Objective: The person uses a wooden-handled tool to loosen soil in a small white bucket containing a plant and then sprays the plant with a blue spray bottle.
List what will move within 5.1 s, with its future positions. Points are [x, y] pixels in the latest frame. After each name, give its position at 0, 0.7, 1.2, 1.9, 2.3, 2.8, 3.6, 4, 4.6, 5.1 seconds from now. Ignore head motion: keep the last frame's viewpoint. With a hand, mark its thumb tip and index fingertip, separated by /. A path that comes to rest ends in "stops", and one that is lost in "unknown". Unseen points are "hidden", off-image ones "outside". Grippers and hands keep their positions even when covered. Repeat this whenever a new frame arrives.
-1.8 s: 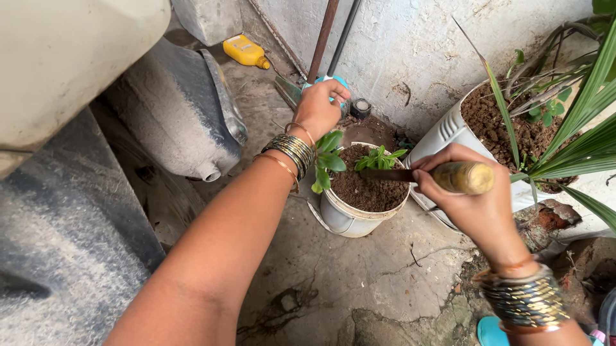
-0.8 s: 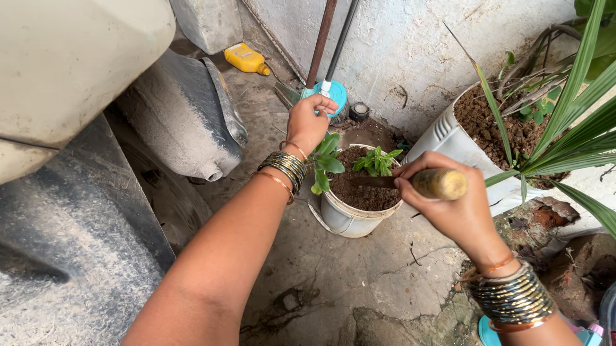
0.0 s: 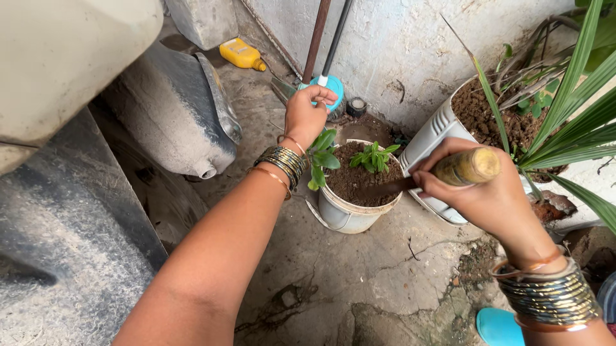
wooden-handled metal digging tool: [424, 179] [438, 172] [448, 174] [461, 167] [455, 167] [460, 169] [454, 157] [451, 164] [470, 153] [477, 150]
left hand: [321, 104]/[334, 99] [322, 102]/[335, 98] [324, 105]/[337, 101] [324, 105]/[336, 102] [324, 106]/[337, 104] [327, 107]/[339, 105] [329, 109]/[342, 106] [354, 130]/[370, 130] [375, 147]/[371, 140] [364, 146]/[367, 142]
right hand: [417, 182]/[423, 175] [435, 173]/[440, 167] [434, 173]/[442, 166] [452, 164]/[460, 160] [444, 165]/[453, 160] [453, 163]/[461, 159] [448, 154]/[456, 152] [448, 157]/[455, 155] [466, 143]/[476, 144] [475, 139]/[485, 140]

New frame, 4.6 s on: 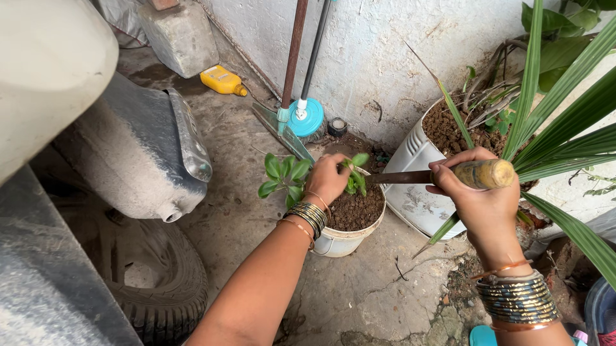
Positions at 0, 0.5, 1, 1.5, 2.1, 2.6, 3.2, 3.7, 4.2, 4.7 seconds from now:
wooden-handled metal digging tool: [439, 177] [444, 174] [460, 172] [467, 170] [470, 166] [462, 183] [457, 164] [453, 214] [433, 208] [426, 199]
left hand: [352, 167]/[348, 160] [343, 166]/[346, 161] [342, 155]/[343, 144] [345, 217]/[351, 196] [372, 166]/[371, 149] [335, 182]/[348, 163] [340, 164]/[357, 151] [329, 149]/[334, 139] [353, 173]/[350, 156] [339, 171]/[342, 169]
right hand: [434, 167]/[444, 167] [442, 163]/[452, 164] [463, 158]/[470, 159] [470, 156]/[477, 156] [473, 150]/[481, 148] [456, 171]/[468, 171] [447, 153]/[459, 146] [449, 205]/[456, 204] [427, 201]/[434, 199] [420, 192]/[427, 187]

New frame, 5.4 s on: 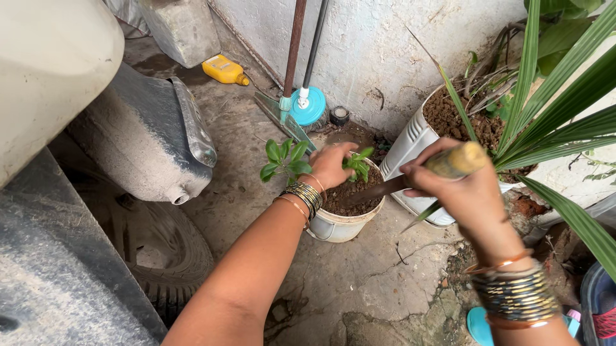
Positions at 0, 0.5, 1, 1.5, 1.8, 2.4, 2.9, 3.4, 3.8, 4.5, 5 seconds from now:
wooden-handled metal digging tool: [414, 179] [399, 182] [400, 178] [420, 177] [407, 183] [422, 172] [426, 177] [424, 179] [425, 176] [416, 179] [416, 176]
left hand: [354, 173]/[356, 149] [363, 162]/[356, 144] [340, 150]/[340, 141] [339, 147]/[341, 141] [345, 150]/[351, 142] [348, 140]/[354, 137] [352, 142]/[358, 138] [348, 141]/[352, 137] [353, 141]/[359, 136] [352, 177]/[364, 144] [343, 166]/[360, 145]
right hand: [409, 171]/[415, 166] [395, 175]/[401, 170] [399, 174]/[403, 168] [413, 171]/[420, 166] [403, 174]/[410, 171] [417, 163]/[424, 162] [419, 168]/[425, 168] [416, 174]/[421, 169] [417, 169]/[422, 166] [411, 171]/[419, 168] [408, 170]/[414, 167]

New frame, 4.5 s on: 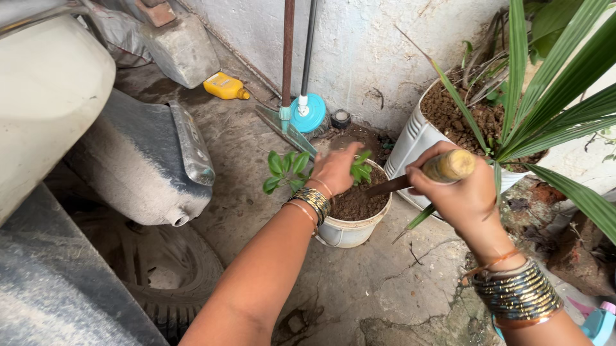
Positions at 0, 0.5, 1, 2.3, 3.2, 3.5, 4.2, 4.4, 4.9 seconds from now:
wooden-handled metal digging tool: [416, 179] [415, 176] [425, 175] [397, 191] [407, 181] [410, 180] [404, 185] [412, 184] [402, 190]
left hand: [354, 181]/[363, 146] [344, 170]/[359, 147] [352, 169]/[357, 151] [339, 157]/[343, 148] [348, 170]/[357, 157] [353, 190]/[371, 167] [347, 165]/[348, 158] stops
right hand: [410, 171]/[418, 167] [406, 170]/[412, 167] [417, 169]/[424, 166] [387, 186]/[393, 182] [403, 176]/[409, 174] [403, 176]/[410, 173] [397, 178]/[405, 177] [404, 179]/[411, 177] [396, 182]/[404, 181]

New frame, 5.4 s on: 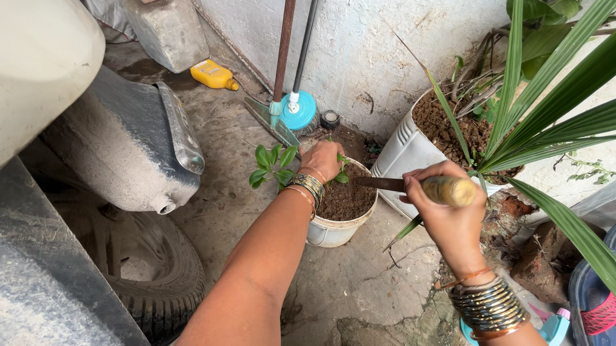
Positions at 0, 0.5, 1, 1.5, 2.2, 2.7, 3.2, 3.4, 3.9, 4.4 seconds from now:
left hand: [341, 165]/[342, 158] [339, 165]/[341, 157] [339, 163]/[340, 155] [338, 164]/[340, 155] [342, 165]/[343, 157] [344, 164]/[345, 156] [343, 163]/[348, 151] [345, 159]/[349, 149] [332, 151]/[336, 143] [330, 151]/[335, 143]

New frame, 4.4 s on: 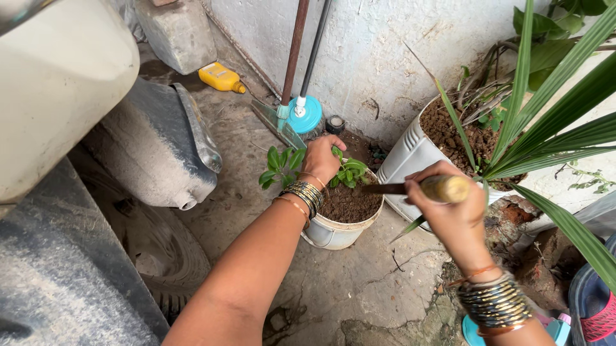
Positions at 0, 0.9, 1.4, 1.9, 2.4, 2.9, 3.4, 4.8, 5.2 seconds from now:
wooden-handled metal digging tool: [414, 188] [399, 194] [401, 196] [397, 198] [459, 203] [471, 196] [378, 256] [388, 298] [391, 267]
blue spray bottle: [475, 332] [475, 332] [475, 332] [475, 332] [475, 332] [475, 332] [475, 332] [475, 332] [554, 271]
left hand: [337, 155]/[342, 148] [337, 154]/[343, 148] [337, 150]/[343, 145] [340, 158]/[351, 152] [370, 122]/[378, 123] [363, 114]/[381, 132] [352, 116]/[369, 133] [431, 242]/[428, 244] [483, 268]/[488, 268]
right hand: [406, 185]/[413, 182] [393, 189]/[399, 185] [394, 191]/[400, 190] [393, 195]/[399, 192] [458, 217]/[465, 212] [470, 237]/[477, 219] [385, 301]/[382, 294] [384, 320]/[374, 313] [513, 318]/[530, 304]

